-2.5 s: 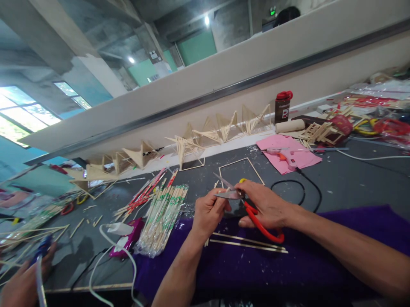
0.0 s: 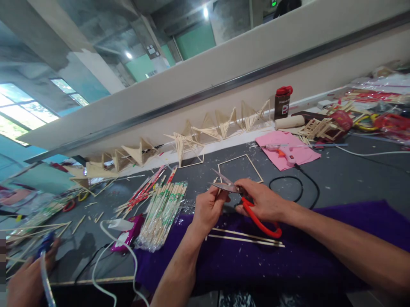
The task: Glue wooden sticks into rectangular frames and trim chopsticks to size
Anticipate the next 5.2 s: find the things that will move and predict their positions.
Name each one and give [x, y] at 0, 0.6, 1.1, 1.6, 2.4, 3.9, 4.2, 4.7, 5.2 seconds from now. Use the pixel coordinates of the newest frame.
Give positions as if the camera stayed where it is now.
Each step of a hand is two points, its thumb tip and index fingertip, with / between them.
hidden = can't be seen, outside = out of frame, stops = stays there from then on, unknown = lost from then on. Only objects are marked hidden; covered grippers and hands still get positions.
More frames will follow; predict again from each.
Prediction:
red-handled scissors: [245, 200] [244, 202] [244, 204] [248, 198] [252, 183] [254, 175] [254, 176] [252, 179] [253, 181]
left hand: [227, 193]/[229, 192] [225, 194]/[227, 204] [226, 195]/[227, 209] [226, 194]/[232, 195] unknown
right hand: [242, 209]/[235, 192] [239, 223]/[232, 194] [239, 217]/[232, 198] [245, 202]/[237, 197] [244, 188]/[242, 176] [247, 178]/[246, 169] [246, 180]/[246, 171] [245, 184]/[244, 176] [246, 186]/[243, 176]

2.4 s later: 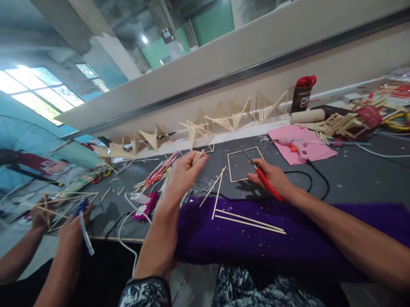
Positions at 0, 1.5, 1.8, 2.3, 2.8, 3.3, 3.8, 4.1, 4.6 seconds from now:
small bunch of wooden chopsticks: hidden [226, 175] [229, 173] [228, 184] [220, 181] [195, 158] [218, 175] [198, 168] [207, 166]
single wooden chopstick: [218, 194] [218, 194] [218, 194] [218, 194] [218, 194] [218, 194] [216, 193] [206, 170] [214, 169]
right hand: [251, 176]/[250, 166] [254, 167]/[255, 159] [254, 169]/[254, 161] [252, 173]/[252, 165] [253, 174]/[251, 165] [252, 176]/[251, 164] stops

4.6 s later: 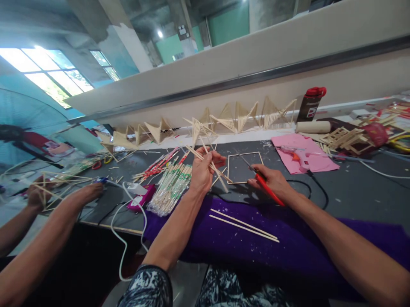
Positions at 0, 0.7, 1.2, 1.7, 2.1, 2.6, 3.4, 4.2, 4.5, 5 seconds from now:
red-handled scissors: [259, 177] [258, 178] [258, 180] [258, 179] [259, 180] [260, 178] [257, 177] [250, 189] stops
small bunch of wooden chopsticks: [208, 165] [218, 173] [219, 173] [225, 173] [222, 172] [228, 171] [217, 186] [219, 178] stops
left hand: [213, 153]/[209, 150] [219, 162]/[222, 172] [221, 160]/[227, 165] [229, 162]/[231, 175] [225, 159]/[226, 174] [234, 166]/[232, 181] [230, 171]/[223, 186] [226, 179]/[215, 191] [225, 179]/[215, 191] [223, 178]/[218, 189]
right hand: [251, 182]/[250, 172] [250, 182]/[250, 173] [250, 183]/[250, 175] [250, 183]/[250, 174] [250, 182]/[250, 174] [250, 183]/[250, 173] [250, 183]/[248, 171] [245, 198]/[240, 175] stops

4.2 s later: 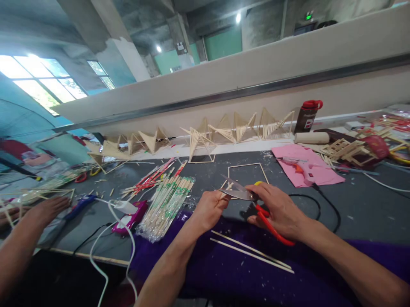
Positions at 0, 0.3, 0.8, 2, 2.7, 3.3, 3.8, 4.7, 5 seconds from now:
left hand: [230, 196]/[218, 210] [229, 196]/[218, 210] [226, 194]/[221, 207] [229, 199]/[227, 209] [232, 201]/[229, 211] [235, 199]/[230, 212] [230, 194]/[235, 197] [237, 203]/[233, 200] [234, 198]/[232, 199]
right hand: [253, 218]/[246, 191] [252, 218]/[246, 191] [251, 219]/[245, 193] [251, 223]/[245, 193] [260, 215]/[246, 201] [260, 214]/[248, 200] [258, 212]/[250, 199] [255, 220]/[250, 205] [251, 221]/[249, 202]

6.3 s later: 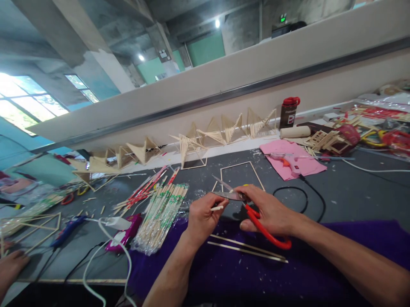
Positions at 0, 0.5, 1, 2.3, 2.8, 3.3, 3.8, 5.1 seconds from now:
red-handled scissors: [249, 207] [249, 210] [250, 209] [250, 208] [255, 195] [261, 185] [272, 169] [273, 166]
small bunch of wooden chopsticks: [215, 207] [217, 210] [218, 206] [218, 208] [208, 208] [192, 181] [236, 166] [238, 162]
left hand: [226, 204]/[225, 205] [227, 204]/[228, 205] [228, 203]/[229, 203] [227, 204]/[230, 203] [219, 197]/[222, 197] [184, 151]/[189, 156] [246, 152]/[244, 145] [247, 149]/[245, 162]
right hand: [243, 228]/[234, 195] [248, 218]/[238, 206] [248, 215]/[239, 203] [251, 215]/[240, 205] [255, 201]/[246, 194] [253, 190]/[251, 180] [264, 172]/[262, 164] [263, 170]/[261, 164]

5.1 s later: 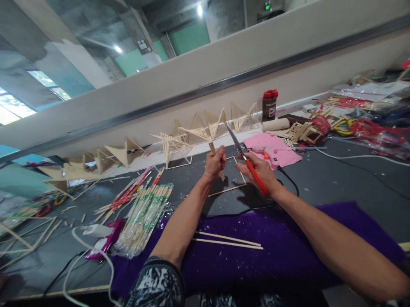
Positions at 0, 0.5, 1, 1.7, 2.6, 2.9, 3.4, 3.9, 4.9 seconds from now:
red-handled scissors: [248, 163] [245, 169] [242, 176] [240, 183] [239, 184] [238, 184] [239, 184] [238, 185] [239, 189]
small bunch of wooden chopsticks: [217, 160] [202, 192] [185, 189] [146, 235] [147, 219] [168, 203] [157, 203] [95, 246] outside
left hand: [223, 147]/[223, 160] [206, 167]/[205, 188] [199, 182]/[199, 203] [166, 224]/[154, 244] [161, 213]/[160, 225] [175, 204]/[174, 209] [166, 207]/[167, 207] [118, 243]/[117, 245] outside
right hand: [238, 168]/[238, 161] [235, 174]/[235, 168] [231, 181]/[232, 173] [231, 190]/[234, 179] [230, 190]/[231, 181] [231, 190]/[231, 181] [231, 189]/[231, 180] [230, 192]/[231, 181] [230, 196]/[232, 184]

